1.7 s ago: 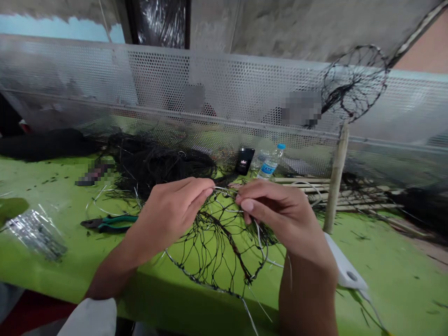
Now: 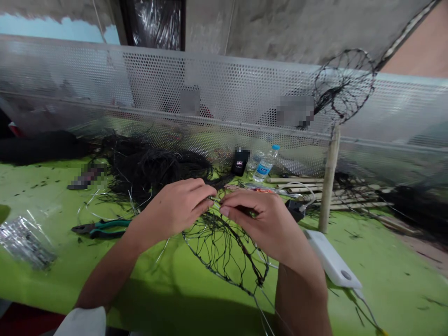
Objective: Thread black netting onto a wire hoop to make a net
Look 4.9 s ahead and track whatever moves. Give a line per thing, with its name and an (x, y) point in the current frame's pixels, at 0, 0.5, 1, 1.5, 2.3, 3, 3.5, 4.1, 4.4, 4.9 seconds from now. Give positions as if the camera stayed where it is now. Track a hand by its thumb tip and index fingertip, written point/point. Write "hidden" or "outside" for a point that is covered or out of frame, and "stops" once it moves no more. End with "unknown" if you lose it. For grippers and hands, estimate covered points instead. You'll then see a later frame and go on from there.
wire hoop with black netting: (225, 245) (226, 254) (218, 250) (211, 252) (208, 254) (207, 238) (209, 234) (207, 235) (208, 234) (208, 230)
short silver wire tie: (218, 202) (226, 203) (246, 206) (220, 194) (218, 199) (218, 201) (218, 200) (218, 210) (217, 207) (216, 200)
left hand: (211, 201)/(215, 200) (221, 203)/(226, 201) (217, 208)/(219, 212) (211, 209)/(212, 215) (210, 212)/(210, 222) (212, 208)/(210, 218) (214, 208)/(214, 217) (213, 209)/(223, 209) (214, 205)/(220, 209) (217, 203)/(221, 209)
right hand: (221, 206)/(221, 216) (228, 208)/(227, 215) (249, 185)/(247, 196) (228, 188)/(227, 192) (212, 201)/(211, 198) (216, 213)/(214, 186) (214, 213)/(215, 185) (215, 217)/(217, 188) (215, 212)/(220, 189) (216, 211)/(210, 196)

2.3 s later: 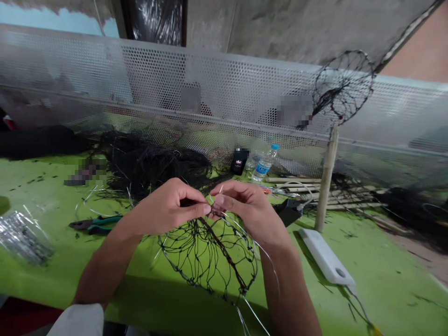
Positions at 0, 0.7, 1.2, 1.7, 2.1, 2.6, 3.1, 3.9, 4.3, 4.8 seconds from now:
wire hoop with black netting: (208, 250) (207, 234) (208, 230) (207, 231) (208, 230) (208, 227) (207, 225) stops
short silver wire tie: (219, 196) (218, 198) (218, 197) (218, 206) (217, 204) (217, 197) (215, 198) hidden hidden hidden
left hand: (210, 209)/(210, 219) (212, 205)/(210, 215) (214, 204)/(213, 214) (213, 205)/(223, 206) (214, 202)/(220, 206) (217, 200)/(221, 206) (214, 196)/(216, 203) (215, 194)/(218, 200) stops
right hand: (212, 197)/(211, 195) (215, 210)/(214, 183) (214, 210)/(216, 182) (215, 214)/(217, 185) (215, 209)/(220, 186) (216, 208)/(211, 193) (215, 207)/(210, 193) (214, 205)/(208, 194) (214, 204)/(210, 199) (210, 206)/(213, 196)

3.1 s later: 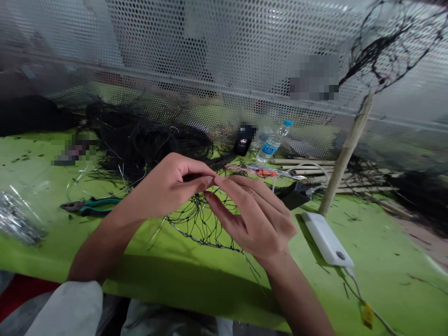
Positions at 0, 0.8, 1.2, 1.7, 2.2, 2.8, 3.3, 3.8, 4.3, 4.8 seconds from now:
wire hoop with black netting: (205, 215) (203, 214) (204, 214) (203, 211) (209, 212) (215, 211) (213, 208) (210, 204) (210, 211) (207, 214)
left hand: (214, 180)/(217, 188) (216, 178)/(220, 185) (214, 177)/(220, 183) (213, 178)/(221, 181) (217, 182)/(220, 194) (226, 189)/(230, 191) (227, 188)/(228, 188) (224, 183)/(223, 188) (218, 191)/(217, 198) (215, 194)/(211, 204)
right hand: (215, 194)/(209, 177) (214, 190)/(207, 179) (215, 189)/(210, 184) (210, 192)/(213, 181) (218, 188)/(217, 188) (228, 184)/(226, 188) (233, 187)/(222, 185) (221, 199)/(213, 200) (217, 203)/(221, 194) (210, 206)/(222, 210)

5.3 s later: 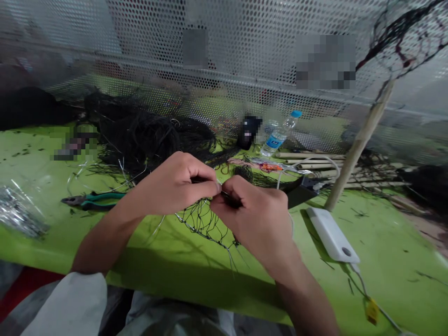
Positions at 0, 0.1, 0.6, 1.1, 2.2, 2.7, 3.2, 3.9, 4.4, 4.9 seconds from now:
wire hoop with black netting: (207, 217) (208, 211) (216, 195) (212, 194) (213, 198) (216, 198) (215, 195) (214, 194) (217, 195) (225, 209)
left hand: (216, 187)/(197, 201) (217, 185)/(201, 200) (220, 179)/(216, 186) (216, 175)/(201, 192) (212, 183)/(217, 176) (212, 186)/(232, 181) (212, 185)/(219, 186) (214, 175)/(212, 185) (216, 181)/(219, 175) (221, 180)/(225, 182)
right hand: (223, 191)/(228, 203) (223, 186)/(226, 195) (216, 193)/(219, 188) (218, 185)/(215, 178) (219, 186)/(222, 188) (226, 193)/(229, 194) (217, 198)/(228, 195) (227, 178)/(223, 178) (231, 176)/(224, 175) (232, 180)/(231, 191)

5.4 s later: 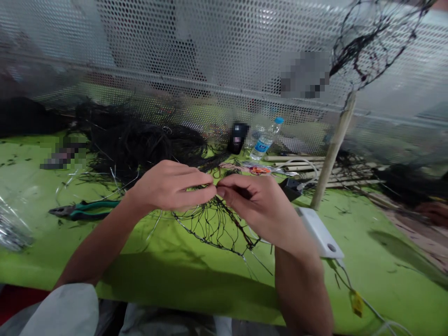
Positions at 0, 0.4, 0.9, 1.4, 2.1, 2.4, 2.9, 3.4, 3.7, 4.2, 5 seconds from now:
wire hoop with black netting: (216, 218) (214, 213) (214, 212) (213, 208) (212, 208) (212, 218) (204, 215) (201, 214) (208, 208) (208, 209) (200, 192)
left hand: (208, 187)/(209, 191) (210, 194)/(210, 192) (206, 187)/(204, 193) (207, 188)/(214, 184) (207, 193)/(203, 195) (208, 191)/(212, 188) (198, 196)/(204, 193) (200, 188)/(201, 189) (205, 186)/(202, 188) (204, 186)/(201, 194) (207, 169)/(193, 175)
right hand: (219, 188)/(218, 200) (222, 192)/(219, 197) (218, 188)/(214, 194) (221, 187)/(216, 192) (217, 192)/(213, 201) (215, 194)/(211, 200) (208, 201)/(205, 202) (206, 199)/(204, 199) (214, 189)/(209, 193) (212, 188)/(210, 196) (209, 169)/(207, 174)

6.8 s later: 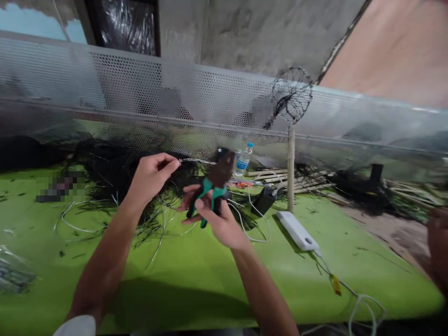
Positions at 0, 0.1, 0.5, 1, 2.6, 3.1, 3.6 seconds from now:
wire hoop with black netting: (175, 182) (185, 179) (193, 182) (203, 190) (197, 187) (194, 181) (188, 182)
green-handled pliers: (212, 187) (221, 197) (208, 211) (214, 211) (216, 218) (219, 220) (220, 218)
left hand: (181, 164)/(182, 167) (180, 164)/(181, 167) (194, 183)/(195, 186) (203, 191)/(204, 194) (204, 194)/(209, 194) (203, 192)/(208, 201) (204, 189)/(208, 193)
right hand: (193, 201)/(185, 192) (204, 204)/(195, 194) (198, 222)/(197, 202) (202, 218)/(205, 198) (204, 225)/(205, 207) (209, 234)/(209, 216) (212, 233)/(211, 220)

